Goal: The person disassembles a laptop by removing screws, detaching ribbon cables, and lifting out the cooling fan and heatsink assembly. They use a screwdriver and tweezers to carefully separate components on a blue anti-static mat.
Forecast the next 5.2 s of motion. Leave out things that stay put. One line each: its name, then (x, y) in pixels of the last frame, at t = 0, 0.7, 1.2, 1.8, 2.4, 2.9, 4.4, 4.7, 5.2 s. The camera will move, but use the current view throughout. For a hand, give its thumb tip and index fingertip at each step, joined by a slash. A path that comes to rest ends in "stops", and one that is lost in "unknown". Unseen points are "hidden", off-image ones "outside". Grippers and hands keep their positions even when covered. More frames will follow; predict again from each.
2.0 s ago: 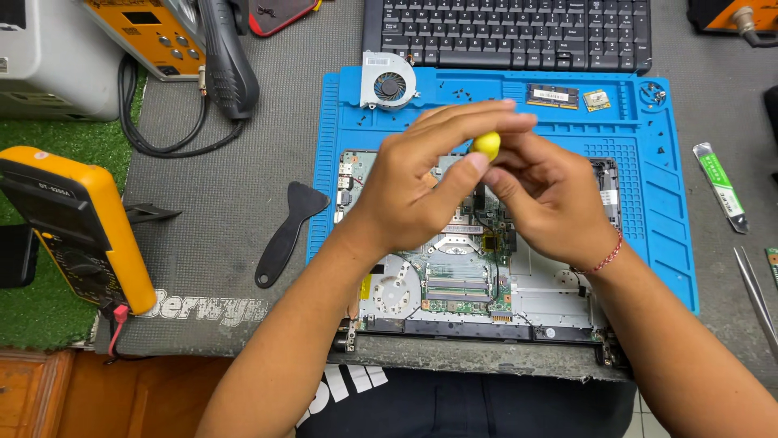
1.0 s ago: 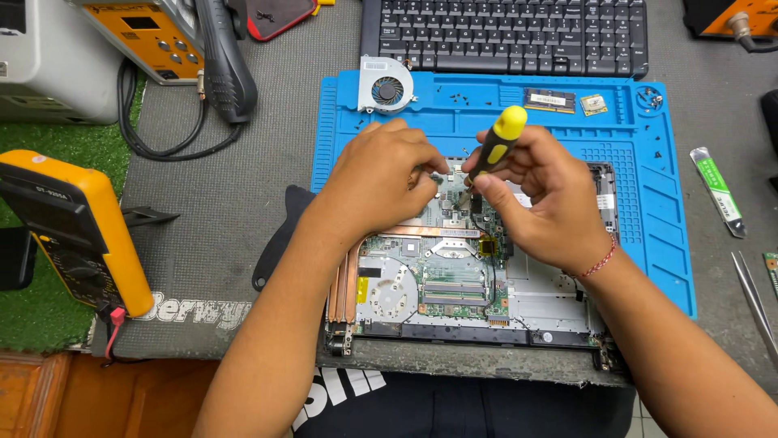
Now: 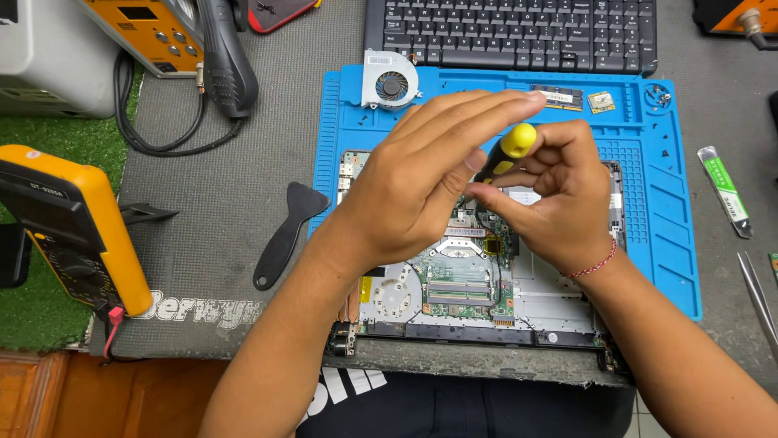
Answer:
yellow and black screwdriver: (497, 164) (502, 175) (503, 176) (490, 173) (474, 182) (575, 119) (587, 143) (544, 210) (543, 213)
left hand: (481, 150)/(526, 106) (499, 172)/(539, 148) (498, 170)/(534, 149) (522, 187)/(519, 139) (524, 210)/(490, 111) (475, 183)/(478, 176) (473, 197)/(483, 138) (455, 194)/(473, 146) (455, 194)/(469, 147)
right hand: (469, 196)/(527, 150) (476, 196)/(516, 159) (478, 196)/(517, 156) (476, 200)/(477, 176) (498, 198)/(477, 179) (563, 130)/(566, 100) (564, 162)/(580, 130) (530, 228)/(539, 200) (521, 234)/(539, 203)

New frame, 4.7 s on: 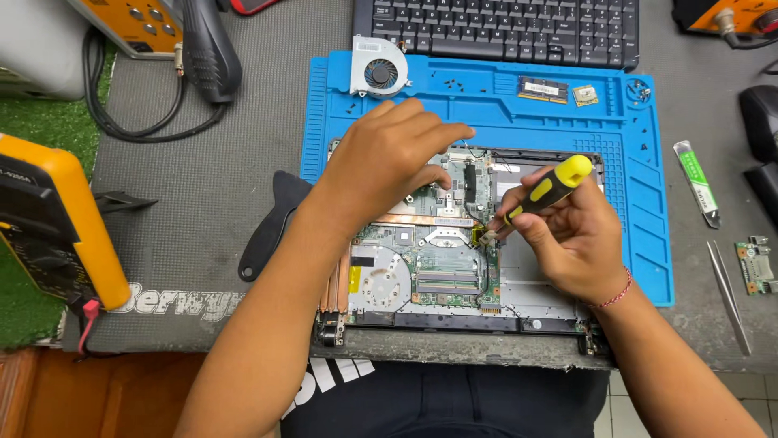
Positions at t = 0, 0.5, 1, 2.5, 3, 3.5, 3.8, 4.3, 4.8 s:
yellow and black screwdriver: (534, 200) (532, 202) hidden (509, 209) (522, 224) (517, 210) (590, 220) (545, 217) (525, 226)
left hand: (446, 183)/(465, 135) (447, 183)/(461, 136) (486, 231)/(578, 233) (568, 231)/(521, 205) (585, 273)/(561, 220) (582, 259)/(572, 176) (462, 254)/(489, 235) (440, 250)/(454, 242) (484, 252)/(529, 222)
right hand: (519, 216)/(529, 190) (511, 223)/(528, 192) (491, 240)/(516, 201) (481, 241)/(494, 210) (490, 241)/(500, 212) (503, 237)/(500, 205) (581, 233)/(607, 179) (536, 229)/(562, 185) (519, 237)/(526, 199)

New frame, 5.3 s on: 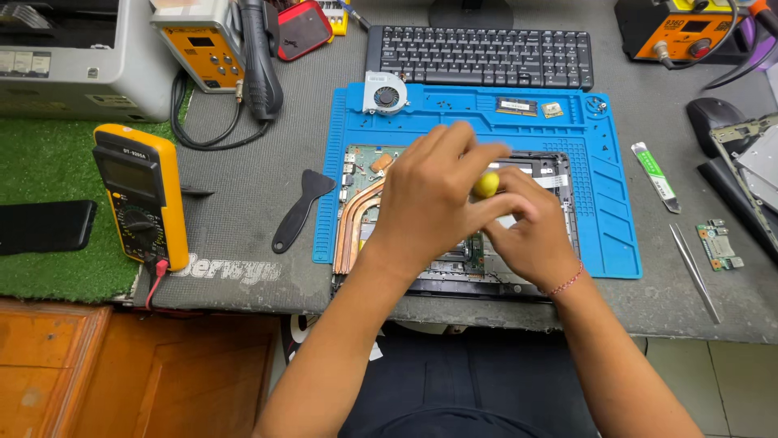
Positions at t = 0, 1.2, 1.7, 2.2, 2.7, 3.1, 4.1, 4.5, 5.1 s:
yellow and black screwdriver: (484, 187) (473, 193) (560, 207) (563, 244) (601, 249) (679, 257) (654, 201) (493, 96) (415, 109)
left hand: (528, 199)/(502, 158) (531, 196)/(500, 151) (476, 236)/(477, 226) (495, 258)/(485, 255) (459, 241)/(438, 211) (409, 222)/(414, 187) (376, 158)/(377, 149) (368, 157)/(371, 154) (362, 155)/(367, 154)
right hand: (475, 208)/(476, 193) (472, 209)/(472, 199) (555, 217)/(560, 190) (550, 254)/(563, 232) (591, 250)/(609, 238) (692, 255)/(701, 257) (675, 196)/(670, 184) (478, 108)/(484, 90) (403, 119)/(414, 109)

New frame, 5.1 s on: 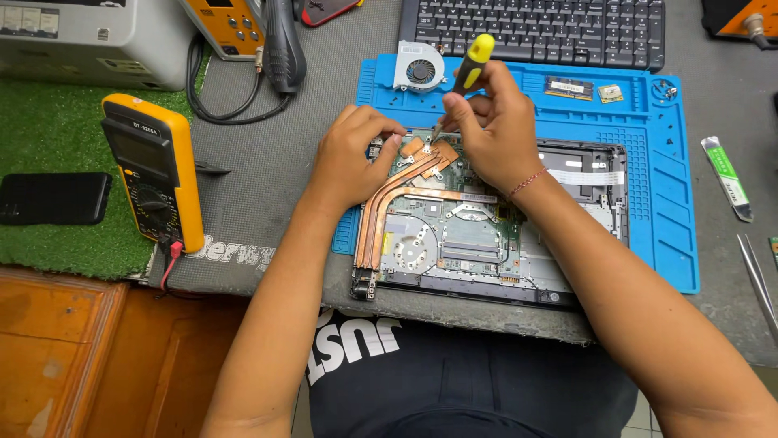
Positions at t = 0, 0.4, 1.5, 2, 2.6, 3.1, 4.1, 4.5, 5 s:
yellow and black screwdriver: (461, 86) (468, 81) (441, 94) (441, 95) (444, 94) (442, 90) (455, 73) (437, 76) (443, 68)
left hand: (395, 137)/(400, 136) (397, 137)/(401, 136) (398, 137)/(402, 136) (386, 127)/(399, 120) (450, 66)/(486, 61) (493, 88)/(427, 69) (456, 64)/(475, 39) (473, 81)/(467, 22) (443, 65)/(461, 26)
right hand: (446, 98)/(460, 86) (451, 90)/(464, 77) (416, 117)/(455, 98) (416, 118)/(454, 98) (423, 116)/(455, 96) (439, 119)/(435, 107) (438, 111)/(429, 83) (436, 108)/(433, 98) (440, 103)/(443, 63)

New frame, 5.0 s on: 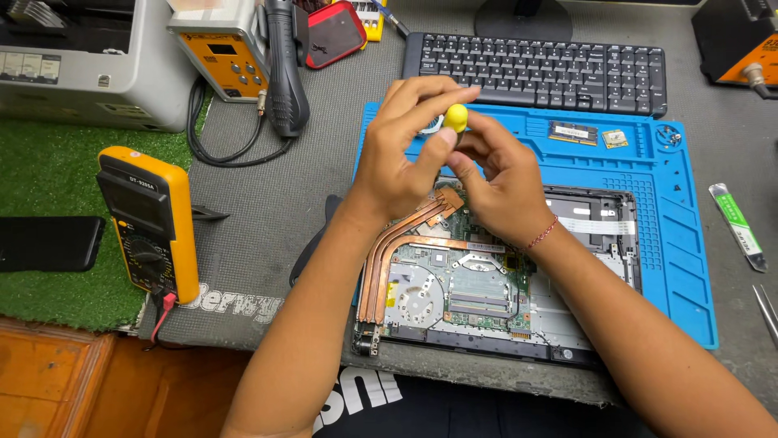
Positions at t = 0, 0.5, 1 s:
yellow and black screwdriver: (451, 127) (458, 126) (466, 133)
left hand: (453, 129)/(471, 90) (460, 129)/(459, 95) (465, 136)/(469, 112)
right hand: (447, 157)/(449, 118) (441, 165)/(448, 139) (448, 161)/(442, 128)

